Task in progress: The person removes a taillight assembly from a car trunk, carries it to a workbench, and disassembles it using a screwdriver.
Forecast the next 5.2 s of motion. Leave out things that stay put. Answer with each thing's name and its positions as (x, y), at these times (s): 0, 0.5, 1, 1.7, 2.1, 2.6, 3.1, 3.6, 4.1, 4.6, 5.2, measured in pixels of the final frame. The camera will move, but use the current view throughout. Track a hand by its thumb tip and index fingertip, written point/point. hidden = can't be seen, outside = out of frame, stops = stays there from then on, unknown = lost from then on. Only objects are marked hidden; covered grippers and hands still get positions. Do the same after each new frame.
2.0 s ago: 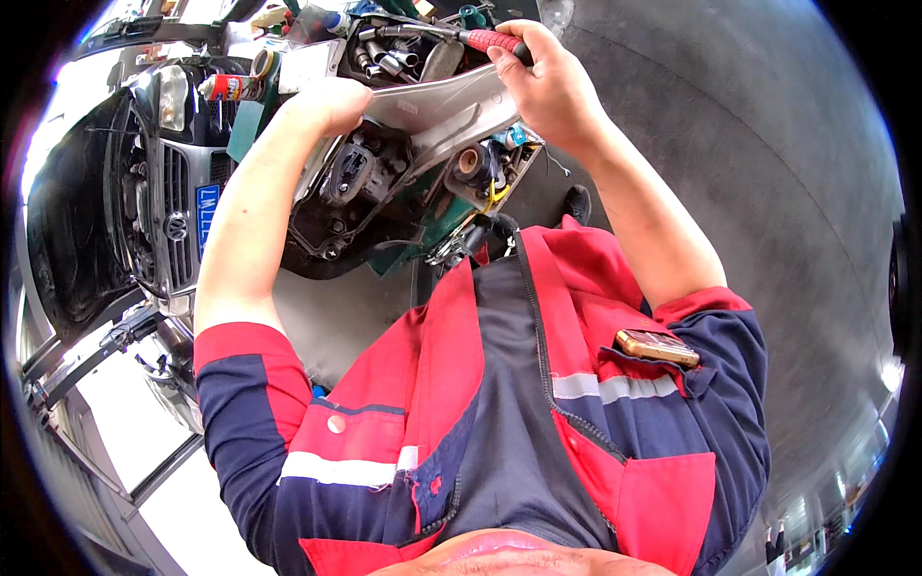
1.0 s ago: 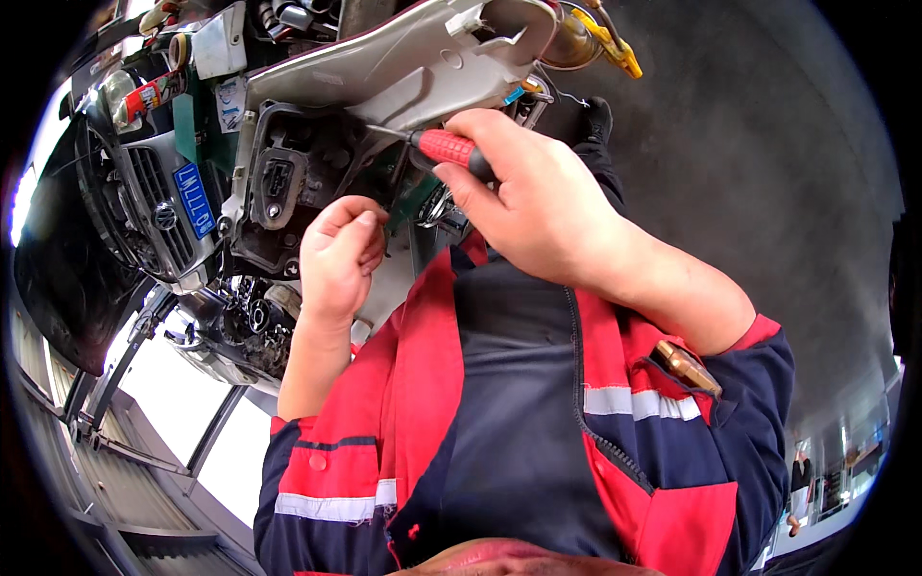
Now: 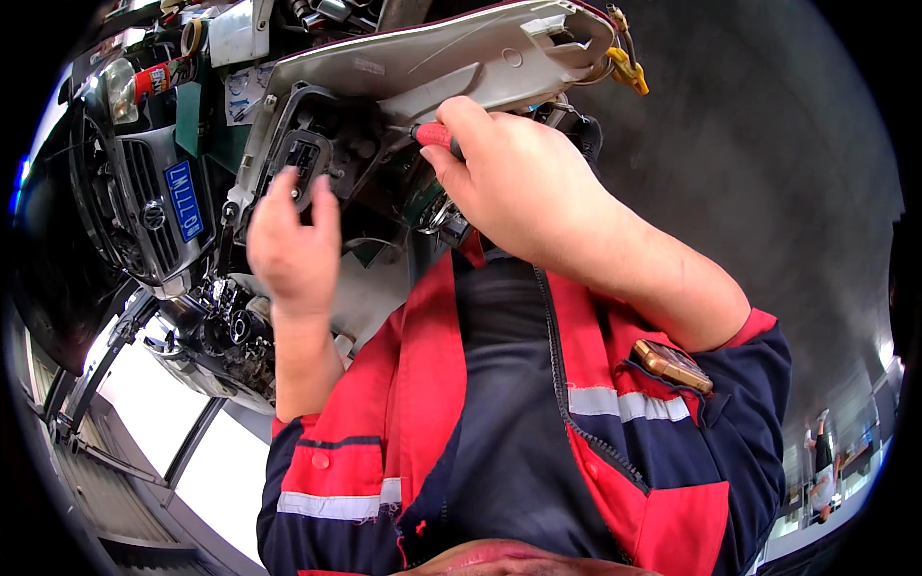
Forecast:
red and black screwdriver: (426, 134) (414, 120) (405, 127) (422, 129) (431, 115) (440, 113) (445, 115) (438, 111) (431, 138) (437, 134) (432, 146)
taillight assembly: (369, 121) (366, 122) (365, 119) (364, 123) (362, 121) (366, 117) (351, 130) (378, 91) stops
left hand: (321, 179)/(289, 168) (302, 172)/(276, 177) (304, 164)/(279, 173) (312, 154)/(288, 177) (313, 155)/(288, 168) (316, 150)/(292, 168) (309, 162)/(272, 158) (388, 126)/(388, 120) (395, 126)/(394, 124) stops
right hand: (434, 153)/(463, 142) (409, 131)/(458, 121) (420, 144)/(433, 122) (428, 136)/(440, 111) (442, 124)/(458, 101) (449, 119)/(471, 103) (458, 123)/(466, 105) (447, 116)/(462, 92) (433, 149)/(443, 112) (439, 150)/(450, 119) (433, 160)/(435, 133)

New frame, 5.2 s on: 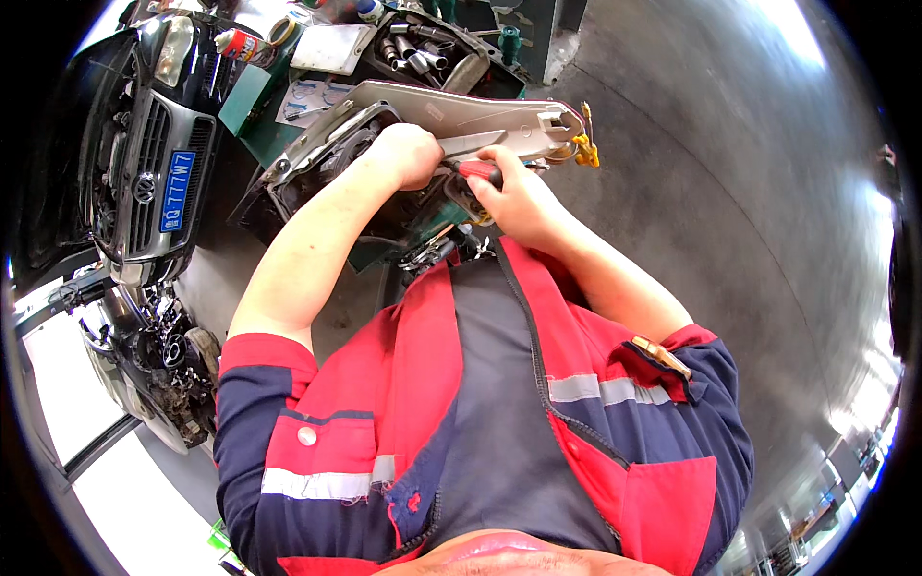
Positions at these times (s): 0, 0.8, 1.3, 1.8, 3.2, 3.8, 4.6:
left hand: (420, 166)/(420, 167) (416, 166)/(417, 166) (426, 162)/(422, 164) (415, 165)/(417, 167) (412, 158)/(408, 156) (417, 149)/(414, 148) (423, 156)/(418, 154)
right hand: (469, 175)/(469, 164) (474, 186)/(473, 162) (482, 187)/(473, 161) (480, 184)/(480, 174) (491, 183)/(485, 169) (492, 187)/(483, 173) (493, 189)/(486, 178)

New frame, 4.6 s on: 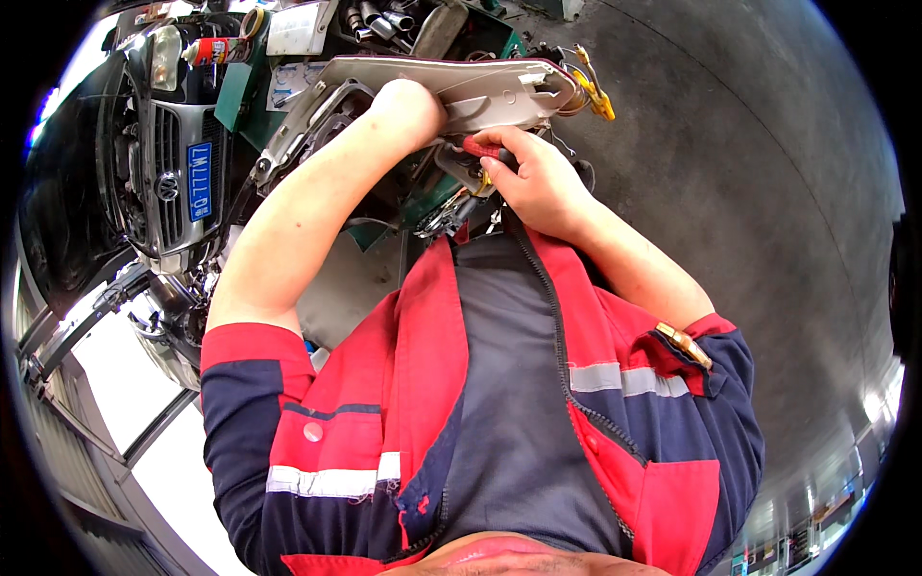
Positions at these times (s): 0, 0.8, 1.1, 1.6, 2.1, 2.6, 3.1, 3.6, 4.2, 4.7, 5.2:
left hand: (417, 122)/(414, 120) (405, 127)/(402, 128) (401, 127)/(401, 127) (406, 128)/(407, 126) (384, 136)/(392, 112) (381, 141)/(386, 114) (385, 140)/(390, 114) (384, 146)/(390, 127) (396, 139)/(393, 130) (393, 140)/(395, 128) (382, 146)/(391, 118)
right hand: (486, 161)/(479, 147) (490, 158)/(481, 143) (485, 161)/(476, 142) (486, 165)/(478, 146) (477, 158)/(476, 140) (471, 163)/(474, 140) (475, 164)/(475, 141) (473, 174)/(466, 146) (465, 169)/(454, 146) (469, 155)/(471, 137) (474, 148)/(476, 130)

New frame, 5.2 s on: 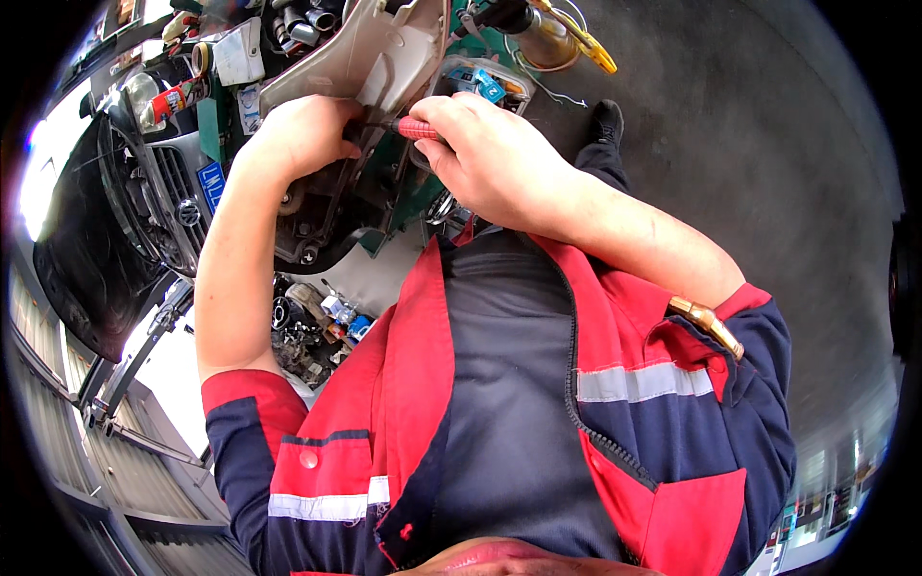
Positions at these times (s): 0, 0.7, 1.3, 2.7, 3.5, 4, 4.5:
red and black screwdriver: (409, 127) (398, 134) (375, 143) hidden hidden hidden hidden
left hand: (348, 152)/(352, 118) (352, 157)/(358, 125) (371, 146)/(368, 135) (363, 133)/(364, 123) (366, 144)/(362, 142) (378, 154)/(368, 144) (374, 148)/(369, 144)
right hand: (425, 146)/(423, 124) (418, 153)/(412, 123) (394, 185)/(380, 163) (384, 162)/(379, 142) (390, 177)/(398, 154) (397, 179)/(396, 159) (399, 183)/(394, 173)

